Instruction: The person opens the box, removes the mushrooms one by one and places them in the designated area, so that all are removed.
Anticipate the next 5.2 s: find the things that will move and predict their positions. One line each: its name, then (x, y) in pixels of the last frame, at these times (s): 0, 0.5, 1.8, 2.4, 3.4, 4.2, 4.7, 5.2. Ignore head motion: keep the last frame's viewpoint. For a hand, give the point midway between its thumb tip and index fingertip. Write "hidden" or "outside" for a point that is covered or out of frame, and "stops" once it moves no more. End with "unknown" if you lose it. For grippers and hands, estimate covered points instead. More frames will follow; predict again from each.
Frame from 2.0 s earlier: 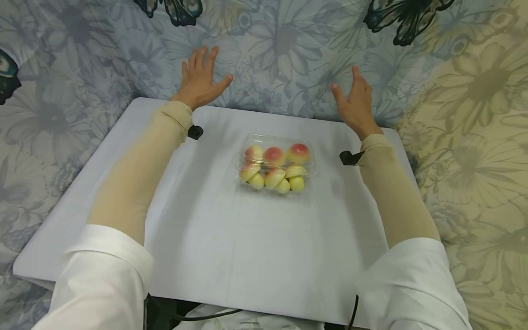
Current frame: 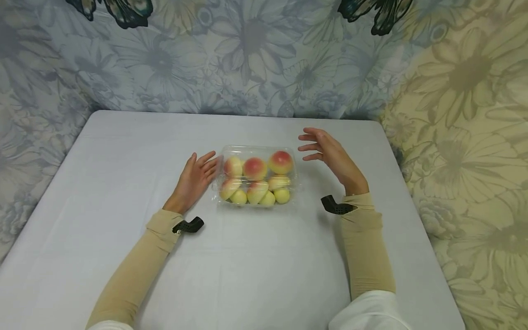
clear plastic clamshell box: (257, 177) (257, 177) (256, 166) (254, 156) (255, 162) stops
right hand: (316, 131) (308, 151) (298, 143) (301, 131) (298, 139) (300, 139) (300, 130) (292, 142)

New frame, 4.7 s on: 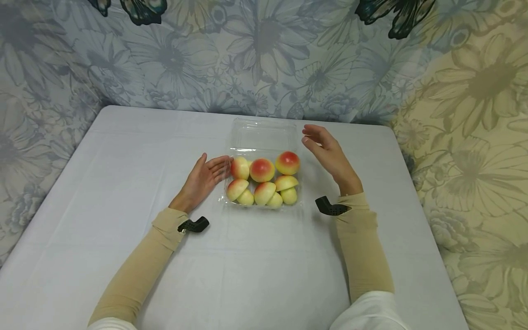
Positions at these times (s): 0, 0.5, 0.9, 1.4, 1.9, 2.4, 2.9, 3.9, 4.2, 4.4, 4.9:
yellow mushroom with red cap: (288, 163) (288, 163) (288, 163) (288, 163) (288, 163) (288, 163) (289, 163) (293, 154) (296, 151) (298, 149) (306, 144)
right hand: (311, 133) (302, 145) (298, 151) (292, 156) (290, 160) (291, 162) (291, 162) (297, 151) (302, 146) (306, 145) (314, 139)

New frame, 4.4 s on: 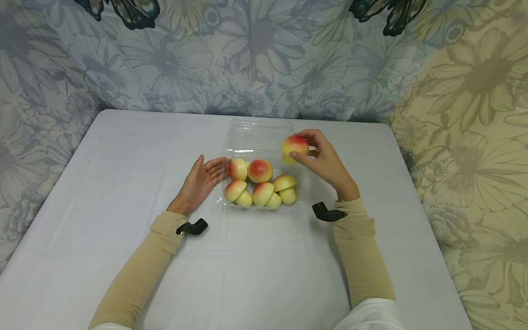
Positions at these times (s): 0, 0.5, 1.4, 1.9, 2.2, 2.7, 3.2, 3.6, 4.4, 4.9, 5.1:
yellow mushroom with red cap: (295, 148) (303, 143) (312, 140) (316, 140) (317, 141) (317, 144) (315, 148) (314, 152) (313, 156) (310, 158) (309, 158)
right hand: (302, 145) (310, 138) (320, 131) (325, 131) (326, 132) (325, 134) (321, 138) (319, 140) (318, 143) stops

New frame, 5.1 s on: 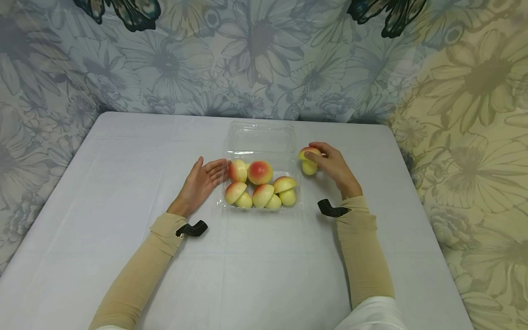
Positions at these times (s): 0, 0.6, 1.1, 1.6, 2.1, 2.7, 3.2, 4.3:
right hand: (316, 148) (313, 149) (311, 151) (312, 150) (312, 150) (316, 147) (321, 133) (279, 135)

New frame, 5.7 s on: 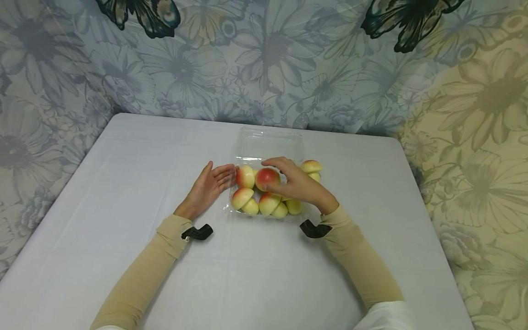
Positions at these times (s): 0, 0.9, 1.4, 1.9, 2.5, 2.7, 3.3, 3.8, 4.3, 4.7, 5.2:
yellow mushroom with red cap: (267, 180) (267, 180) (267, 179) (267, 179) (270, 177) (272, 176) (276, 172) (279, 168) (283, 165) (287, 162) (292, 161)
right hand: (271, 176) (268, 180) (268, 179) (269, 179) (271, 176) (273, 175) (276, 172) (279, 167) (283, 162) (286, 160) (292, 156)

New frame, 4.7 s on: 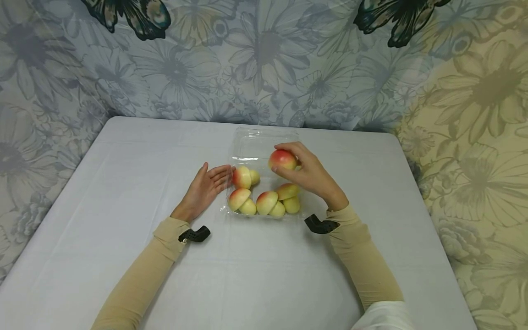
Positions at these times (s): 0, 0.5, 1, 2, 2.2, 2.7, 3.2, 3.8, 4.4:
yellow mushroom with red cap: (282, 161) (287, 160) (293, 156) (306, 151) (308, 150) (310, 149) (318, 146) (327, 145) (334, 146)
right hand: (281, 159) (287, 155) (295, 151) (309, 143) (310, 142) (314, 141) (322, 136) (331, 134) (337, 133)

